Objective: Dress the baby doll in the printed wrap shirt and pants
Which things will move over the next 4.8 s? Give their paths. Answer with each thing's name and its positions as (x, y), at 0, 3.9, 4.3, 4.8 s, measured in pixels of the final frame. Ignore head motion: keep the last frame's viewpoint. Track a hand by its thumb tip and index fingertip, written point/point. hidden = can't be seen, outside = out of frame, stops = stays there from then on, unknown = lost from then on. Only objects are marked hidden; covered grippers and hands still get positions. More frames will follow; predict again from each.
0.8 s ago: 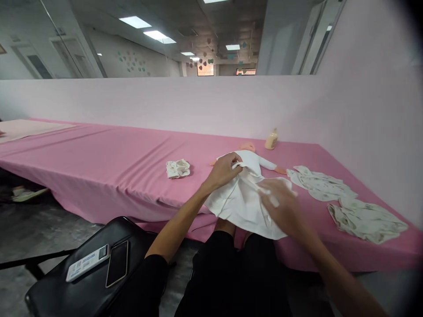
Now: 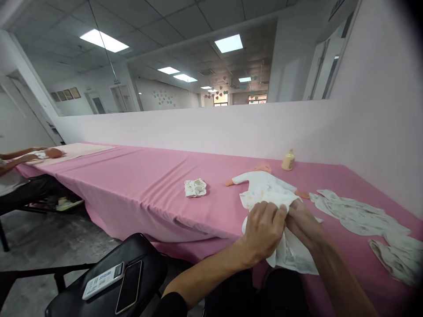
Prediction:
white printed wrap shirt: (281, 225) (262, 226) (277, 230) (264, 220)
left hand: (281, 216)/(285, 209) (223, 166)/(221, 173) (262, 201)/(254, 184) (231, 191)/(237, 189)

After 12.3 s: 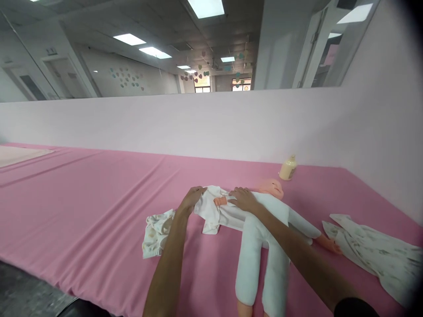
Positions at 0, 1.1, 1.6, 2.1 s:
white printed wrap shirt: (217, 213) (220, 205) (233, 216) (228, 212)
right hand: (230, 199)/(230, 195) (233, 203)/(229, 201) (237, 199)/(233, 193) (247, 195)/(243, 192)

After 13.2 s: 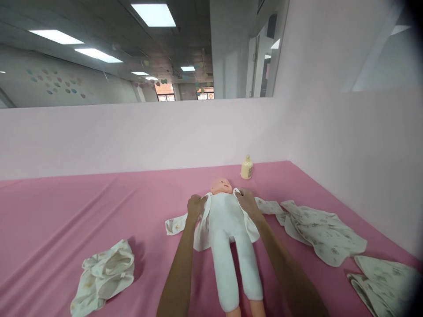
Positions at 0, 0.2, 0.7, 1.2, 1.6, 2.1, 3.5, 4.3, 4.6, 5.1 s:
white printed wrap shirt: (243, 218) (242, 218) (244, 218) (243, 216) (243, 218) (240, 215) (233, 212) (230, 214) (228, 215) (226, 215)
left hand: (206, 197)/(201, 204) (209, 198)/(206, 202) (202, 196)/(203, 193) (204, 194)/(207, 190) (217, 194)/(217, 201) (219, 194)/(214, 202) (223, 195)/(227, 198) (223, 195)/(226, 200) (223, 195)/(227, 197) (222, 198)/(227, 196)
right hand: (236, 191)/(242, 197) (237, 192)/(242, 197) (238, 191)/(241, 197) (238, 193)/(240, 197) (236, 195)/(241, 199) (235, 194)/(240, 199) (230, 192)/(231, 200) (226, 193)/(222, 196) (224, 195)/(220, 200) (222, 197)/(218, 196)

